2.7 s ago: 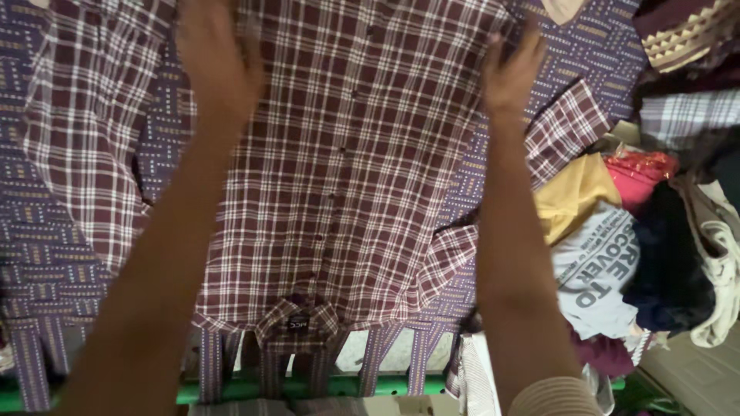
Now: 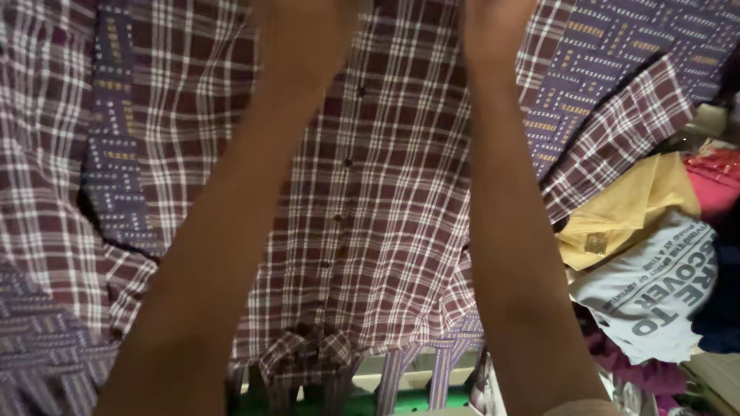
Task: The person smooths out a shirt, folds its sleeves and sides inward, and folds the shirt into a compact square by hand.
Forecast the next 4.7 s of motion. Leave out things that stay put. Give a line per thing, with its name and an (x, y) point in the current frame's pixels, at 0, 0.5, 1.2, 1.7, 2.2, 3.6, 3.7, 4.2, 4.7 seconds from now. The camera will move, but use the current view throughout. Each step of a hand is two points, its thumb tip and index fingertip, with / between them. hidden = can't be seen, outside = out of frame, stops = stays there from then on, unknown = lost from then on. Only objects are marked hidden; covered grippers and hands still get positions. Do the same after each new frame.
maroon plaid shirt: (335, 156) (333, 145) (344, 151) (332, 196) (263, 250) (296, 195) stops

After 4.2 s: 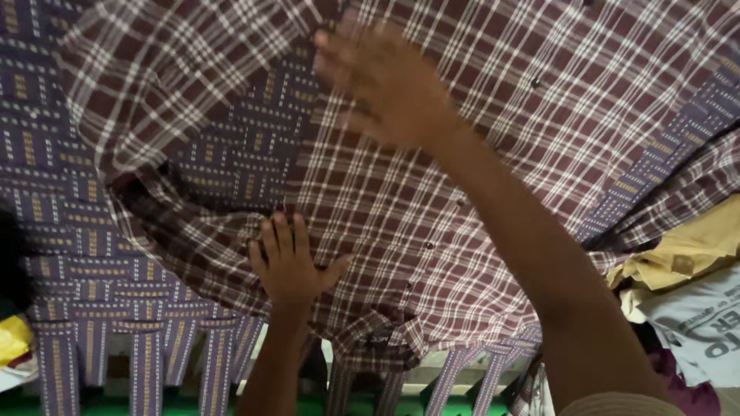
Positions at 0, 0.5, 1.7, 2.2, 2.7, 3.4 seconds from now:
maroon plaid shirt: (462, 144) (462, 144) (462, 144) (462, 144) (462, 144) (425, 248)
left hand: (346, 256)/(294, 216) (343, 256)/(290, 215) (341, 251)/(289, 211) (340, 237)/(291, 197) (362, 292)/(325, 239) (448, 340)/(427, 332)
right hand: (335, 121)/(313, 67) (352, 143)/(334, 82) unknown

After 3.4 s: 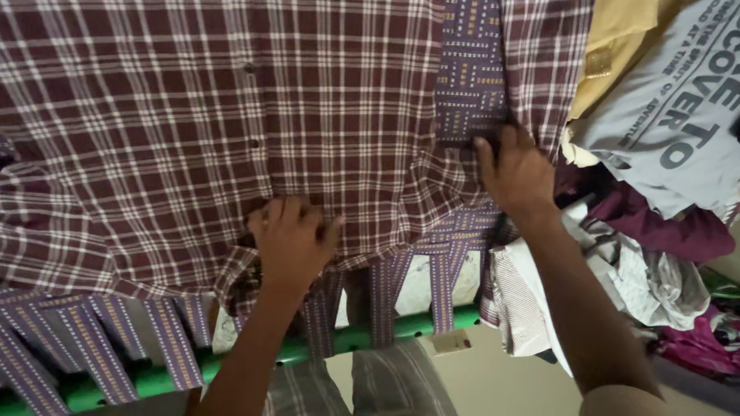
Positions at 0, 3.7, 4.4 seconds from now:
maroon plaid shirt: (249, 116) (272, 93) (272, 93)
left hand: (343, 221)/(319, 219) (396, 139)/(335, 102) (305, 175)/(296, 143)
right hand: (476, 139)/(498, 123) outside (448, 209)/(459, 171)

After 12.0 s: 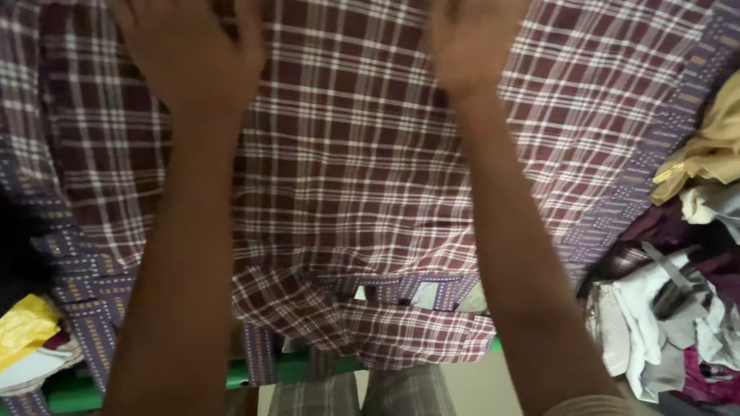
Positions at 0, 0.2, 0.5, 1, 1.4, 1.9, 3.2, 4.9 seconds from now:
maroon plaid shirt: (358, 133) (358, 133) (358, 133) (358, 133) (358, 133) (358, 133) (358, 133) (373, 137)
right hand: (407, 4)/outside (344, 49)/outside unknown

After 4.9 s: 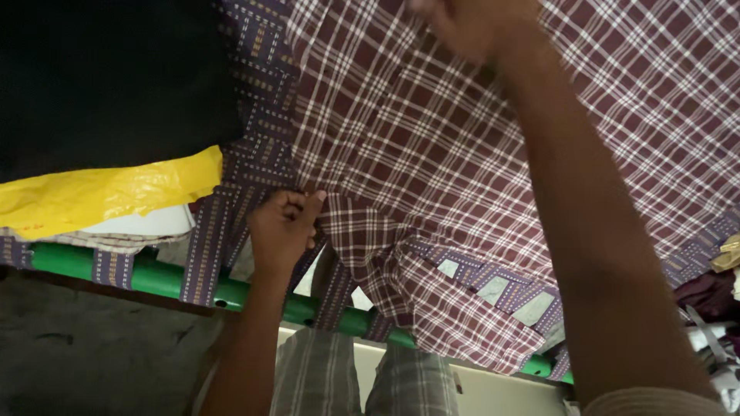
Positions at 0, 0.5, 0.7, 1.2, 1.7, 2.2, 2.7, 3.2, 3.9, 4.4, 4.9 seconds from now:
maroon plaid shirt: (486, 133) (499, 143) (488, 144) (496, 194) (473, 199) (467, 196) (496, 198) (536, 154) (561, 130) (596, 102) (596, 102)
left hand: (322, 197)/(313, 209) (323, 194)/(311, 209) (309, 187)/(309, 200) (317, 187)/(290, 195) (301, 181)/(279, 178) (303, 197)/(298, 222) (335, 175)/(298, 157) (395, 86)/(397, 72) (422, 47)/(405, 41) (479, 91)/(460, 50) (490, 87)/(468, 43)

